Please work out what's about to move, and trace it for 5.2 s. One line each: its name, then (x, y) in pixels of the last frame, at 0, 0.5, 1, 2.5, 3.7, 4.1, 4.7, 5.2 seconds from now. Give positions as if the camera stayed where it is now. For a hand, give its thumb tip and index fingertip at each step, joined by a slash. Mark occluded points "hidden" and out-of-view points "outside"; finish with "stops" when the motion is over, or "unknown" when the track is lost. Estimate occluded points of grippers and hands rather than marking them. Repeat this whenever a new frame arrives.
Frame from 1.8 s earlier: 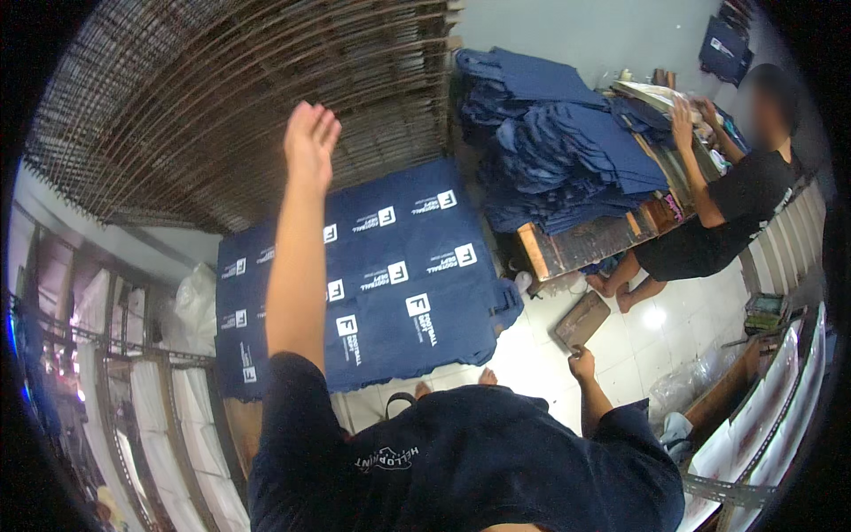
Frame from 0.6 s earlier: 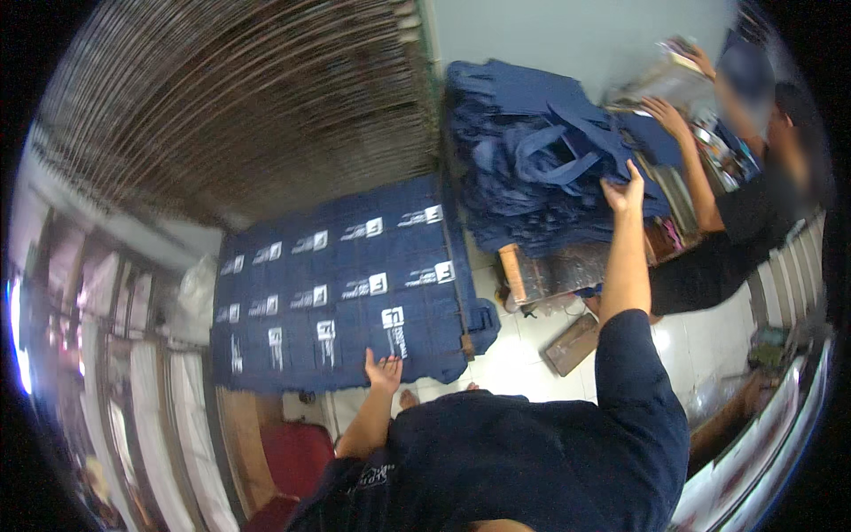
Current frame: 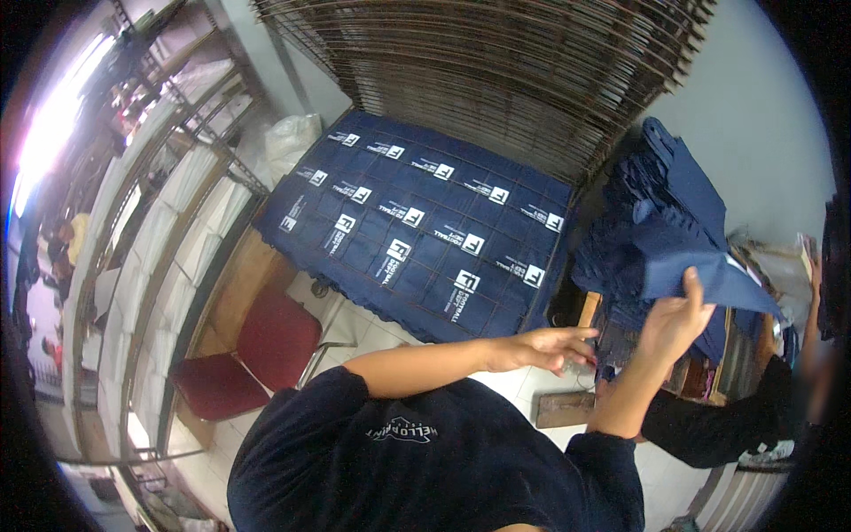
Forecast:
navy tote bag with white logo: (694, 263) (494, 216) (338, 162) (345, 140) (339, 137) stops
navy tote bag with white logo: hidden hidden hidden hidden hidden (745, 269) (716, 281) (731, 244)
left hand: (563, 360)/(595, 332) (388, 372)/(419, 356) (325, 148)/(333, 147) (342, 172)/(337, 180) (378, 231)/(364, 218) (404, 251)/(396, 238) (430, 287)/(420, 272) (517, 287)/(539, 317)
right hand: (691, 269)/(709, 258) (473, 221)/(508, 204) (334, 193)/(353, 177) (481, 411)/(494, 415) (514, 377)/(527, 378) (669, 346)/(673, 346) (712, 314)/(710, 311) (748, 280)/(769, 274)

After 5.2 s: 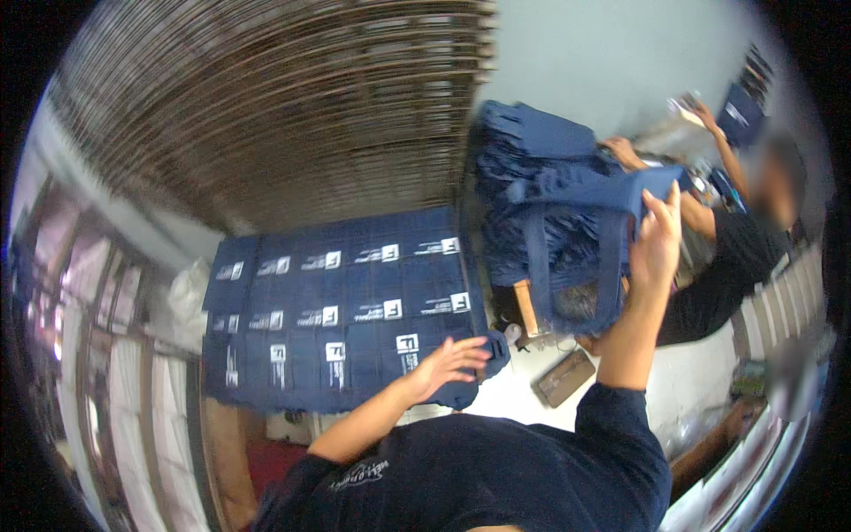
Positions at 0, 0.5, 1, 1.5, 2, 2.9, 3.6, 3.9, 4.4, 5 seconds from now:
navy tote bag with white logo: (612, 189) (312, 352) (246, 269) (257, 266) (262, 269) (269, 270) stops
left hand: (448, 334)/(485, 342) (318, 341)/(345, 345) (236, 276)/(242, 278) (257, 302)/(254, 297) (261, 305)/(243, 297) (269, 394)/(250, 383) (302, 421)/(298, 412) (304, 416)/(300, 407) (341, 412)/(337, 403) (375, 432)/(371, 425)
right hand: (648, 198)/(666, 175) (417, 329)/(435, 279) (293, 254)/(315, 233) (309, 292)/(323, 268) (312, 291)/(310, 280) (308, 290)/(313, 279) (474, 348)/(480, 333) (509, 394)/(516, 383) (525, 392)/(532, 386) (536, 392)/(541, 385)

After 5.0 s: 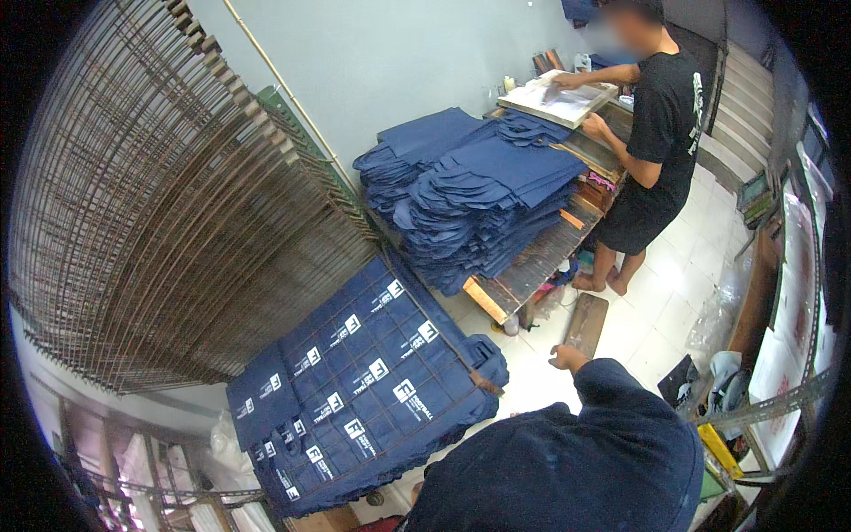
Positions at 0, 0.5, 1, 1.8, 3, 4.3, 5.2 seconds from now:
navy tote bag with white logo: hidden hidden hidden hidden (486, 138) (368, 368) (281, 362)
left hand: (430, 477)/(424, 473) (435, 479)/(430, 476) (452, 432)/(446, 415) outside (432, 507)/(430, 510) (341, 395)/(353, 382) (266, 392)/(279, 390)
right hand: (550, 362)/(553, 353) (543, 359)/(545, 350) (555, 362)/(557, 354) (591, 307)/(587, 298) (531, 139)/(512, 151) (409, 313)/(399, 302) (303, 349)/(300, 329)

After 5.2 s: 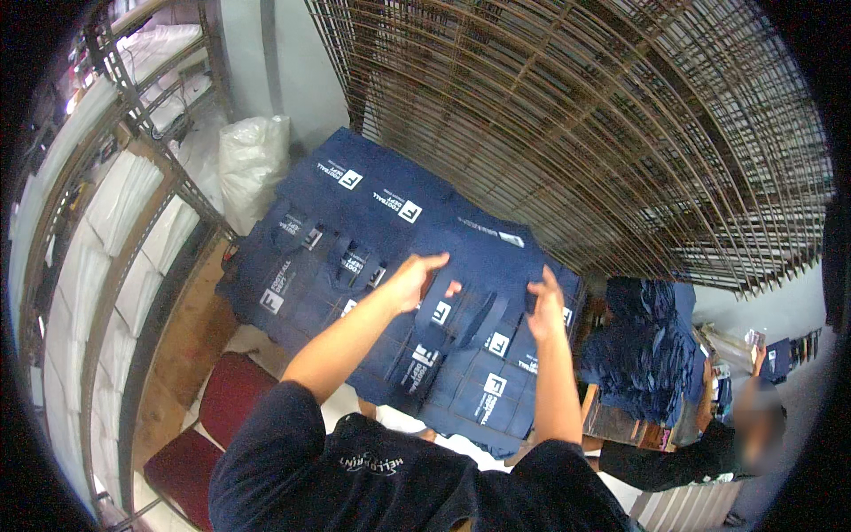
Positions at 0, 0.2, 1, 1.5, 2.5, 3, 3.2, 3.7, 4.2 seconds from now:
navy tote bag with white logo: (489, 253) (467, 245) (453, 247) stops
left hand: (446, 252)/(455, 265) (428, 270)/(427, 264) (384, 330)/(361, 301) (379, 356)/(373, 335) (398, 344)/(401, 325) (394, 345)/(392, 334) (378, 354)/(374, 344) (394, 396)/(396, 380) (409, 402)/(410, 383)
right hand: (529, 286)/(535, 261) (489, 298)/(503, 279) (470, 295)/(487, 282) (460, 304)/(463, 293) (406, 320)/(404, 319) (417, 298)/(422, 300) (462, 311)/(464, 309) (560, 406)/(563, 403) (651, 423)/(653, 421)

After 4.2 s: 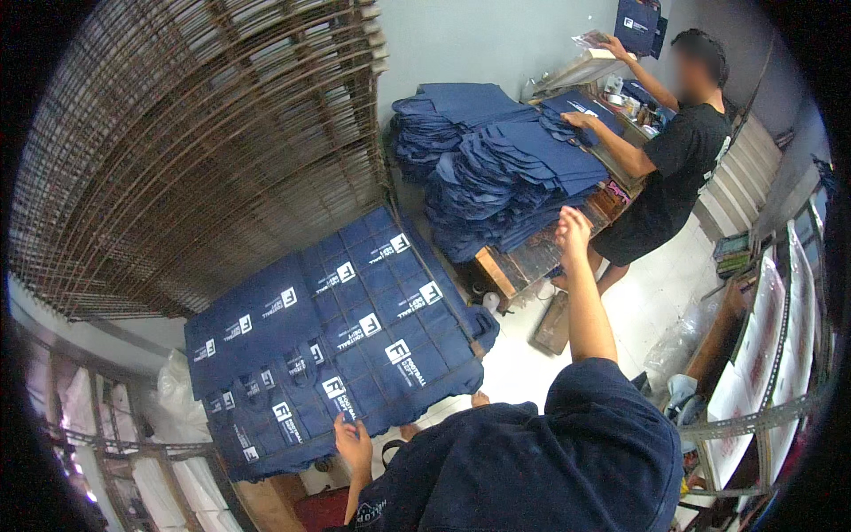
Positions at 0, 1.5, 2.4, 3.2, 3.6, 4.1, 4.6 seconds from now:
navy tote bag with white logo: (580, 109) (425, 314) (320, 281) (326, 285) (335, 281) stops
left hand: (359, 426)/(343, 416) (348, 368)/(424, 331) (326, 324)/(312, 316) (329, 339)/(308, 330) (341, 410)/(320, 400) (356, 434)/(339, 426) (362, 451)/(347, 443)
right hand: (562, 212)/(564, 208) (503, 276)/(489, 204) (383, 286)/(385, 263) (390, 295)/(392, 275) (389, 295)/(391, 277) (389, 293)/(389, 277) (432, 291)/(435, 274)

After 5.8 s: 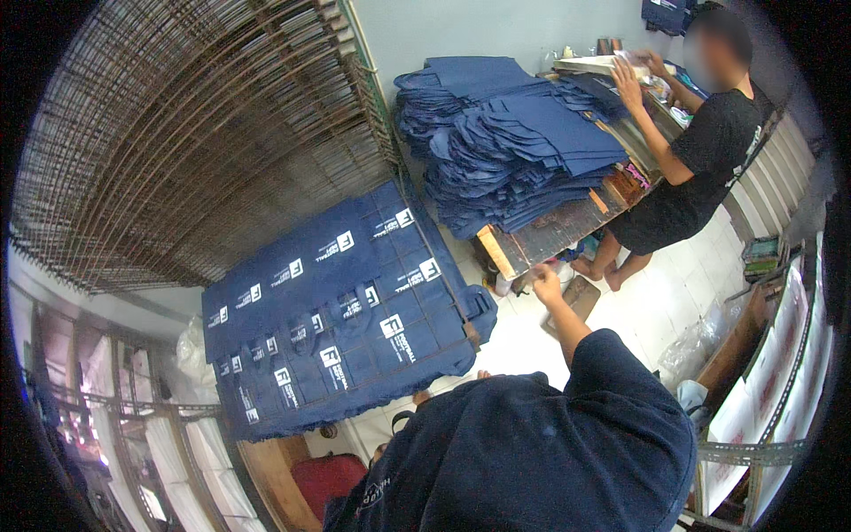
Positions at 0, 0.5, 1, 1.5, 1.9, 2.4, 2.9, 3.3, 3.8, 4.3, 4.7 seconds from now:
navy tote bag with white logo: hidden (616, 92) (551, 106) (545, 61) (438, 270) (355, 273) (390, 253) (384, 221) (398, 225) stops
left hand: (395, 440)/(385, 433) (387, 422)/(377, 418) (384, 443)/(379, 440) (400, 331)/(390, 315) (370, 300)/(395, 282) (361, 331)/(336, 309) (388, 298)/(368, 273) (378, 279)/(355, 268) (376, 421)/(359, 416) (376, 433)/(357, 430) (376, 437)/(357, 434)
right hand: (537, 276)/(540, 266) (600, 173)/(601, 170) (575, 117)/(559, 125) (555, 42)/(566, 38) (490, 240)/(482, 178) (441, 266)/(422, 232) (461, 261)/(452, 238) (446, 240)/(446, 221) stops

